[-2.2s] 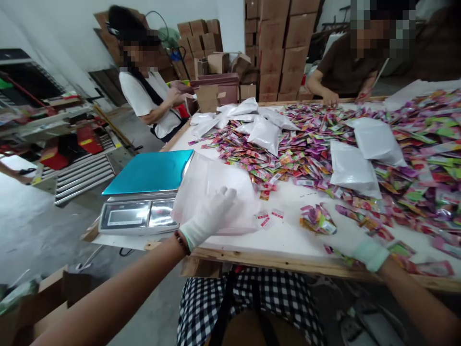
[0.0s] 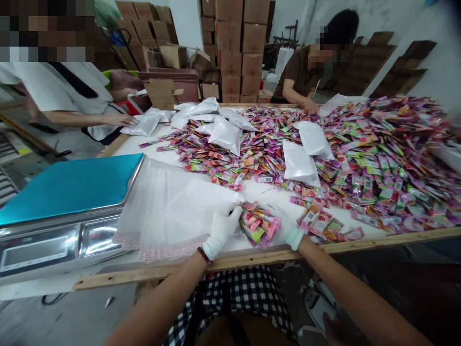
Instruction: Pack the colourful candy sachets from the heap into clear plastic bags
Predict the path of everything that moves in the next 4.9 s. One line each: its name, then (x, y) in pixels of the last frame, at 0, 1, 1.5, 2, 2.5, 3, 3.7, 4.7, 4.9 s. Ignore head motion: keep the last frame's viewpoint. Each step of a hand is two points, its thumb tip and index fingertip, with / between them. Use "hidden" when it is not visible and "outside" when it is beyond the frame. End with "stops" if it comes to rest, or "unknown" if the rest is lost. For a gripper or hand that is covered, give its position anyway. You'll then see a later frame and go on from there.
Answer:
white translucent plastic bag: (209, 204) (258, 160) (256, 232) (250, 229) (250, 233) (246, 239) (244, 228) (244, 229) (247, 210)
left hand: (240, 207)/(243, 213) (251, 140)/(242, 151) (257, 275)/(242, 293) (247, 283)/(245, 299) (238, 271)/(238, 298) (207, 276)/(213, 251) (220, 253)/(216, 269) (249, 263)/(261, 253) (224, 210)/(241, 205)
right hand: (261, 223)/(254, 213) (299, 156)/(290, 121) (290, 272)/(277, 267) (254, 258)/(252, 259) (252, 292)/(255, 298) (313, 263)/(302, 244) (274, 245)/(271, 236) (264, 234)/(266, 210) (274, 216)/(271, 203)

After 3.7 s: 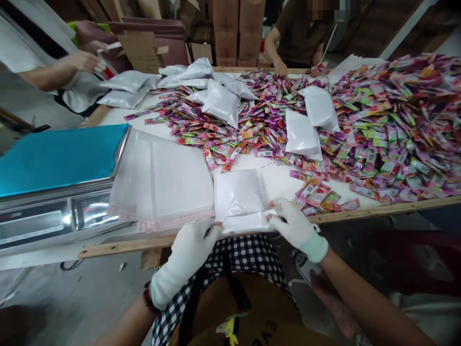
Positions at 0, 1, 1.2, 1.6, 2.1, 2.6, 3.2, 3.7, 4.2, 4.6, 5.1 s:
white translucent plastic bag: (241, 200) (241, 201) (244, 180) outside (205, 52) stops
handful of colourful candy sachets: hidden hidden hidden hidden hidden (264, 185) (258, 191) (258, 191) (257, 188) (251, 182) (258, 194)
pink-purple candy sachet: hidden hidden hidden hidden hidden (257, 252) (257, 256) (277, 221) hidden hidden hidden
left hand: (217, 224)/(214, 238) (246, 232)/(258, 223) (219, 179)/(237, 175) (216, 61)/outside (236, 200)/(231, 181) (248, 201)/(249, 182) (240, 179)/(237, 186) (238, 169)/(240, 168) (248, 181)/(245, 180) (243, 173)/(243, 166) (243, 195)/(248, 192)
right hand: (270, 216)/(268, 208) (261, 205)/(264, 183) (272, 188)/(268, 176) (258, 156)/(257, 144) (264, 150)/(265, 146) (283, 181)/(283, 167) (251, 256)/(257, 246) (281, 225)/(264, 218) (275, 175)/(271, 169) (269, 175)/(265, 172) (270, 188)/(272, 183)

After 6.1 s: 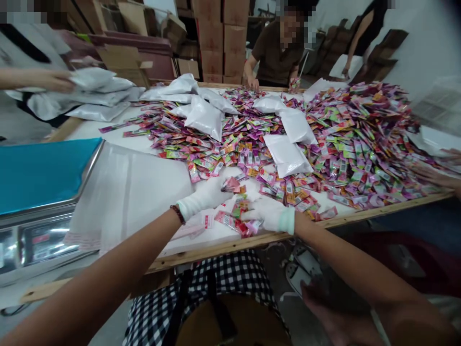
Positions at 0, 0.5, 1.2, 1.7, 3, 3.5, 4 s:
handful of colourful candy sachets: (238, 207) (240, 213) (243, 200) (236, 183) hidden (241, 174) (239, 168)
left hand: (233, 195)/(230, 194) (235, 226)/(237, 221) (244, 197)/(232, 199) (236, 189)/(230, 183) unknown
right hand: (256, 224)/(242, 223) (279, 193)/(272, 186) (320, 177)/(318, 173) (319, 203)/(318, 195) (300, 193)/(301, 184) (265, 176)/(268, 170) (292, 176)/(292, 168)

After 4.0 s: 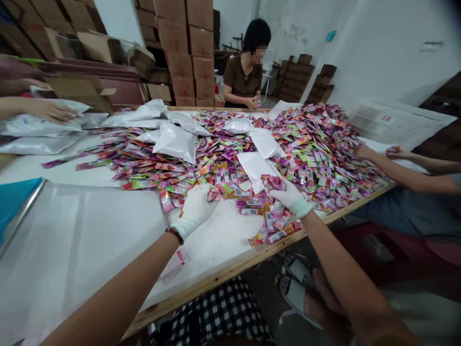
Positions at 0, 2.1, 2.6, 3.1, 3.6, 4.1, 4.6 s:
white translucent plastic bag: (119, 240) (119, 240) (119, 240) (119, 240) (120, 244) (181, 222) (173, 225)
handful of colourful candy sachets: (215, 193) (213, 230) (207, 223) (222, 232) (237, 235) (225, 235) (223, 237)
right hand: (267, 193)/(266, 185) (220, 240)/(219, 231) (206, 229)/(210, 207) (215, 231)/(215, 228) (230, 229)/(229, 223) (223, 244)/(226, 231) (219, 242)/(222, 233)

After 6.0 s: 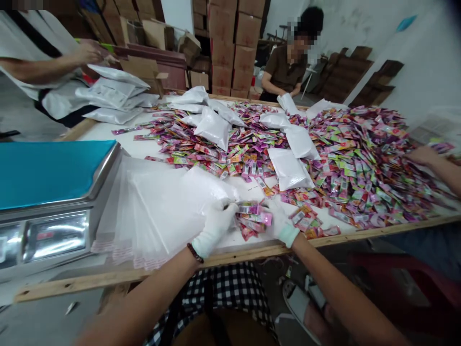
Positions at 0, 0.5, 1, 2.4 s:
white translucent plastic bag: (212, 192) (230, 182) (251, 166) (223, 250)
handful of colourful candy sachets: (252, 218) (266, 142) hidden hidden
left hand: (236, 206)/(237, 210) (242, 148)/(237, 157) (248, 133)/(240, 142) (250, 284)/(244, 307)
right hand: (260, 217)/(256, 210) (274, 141)/(268, 136) (295, 154)/(290, 122) (234, 263)/(239, 258)

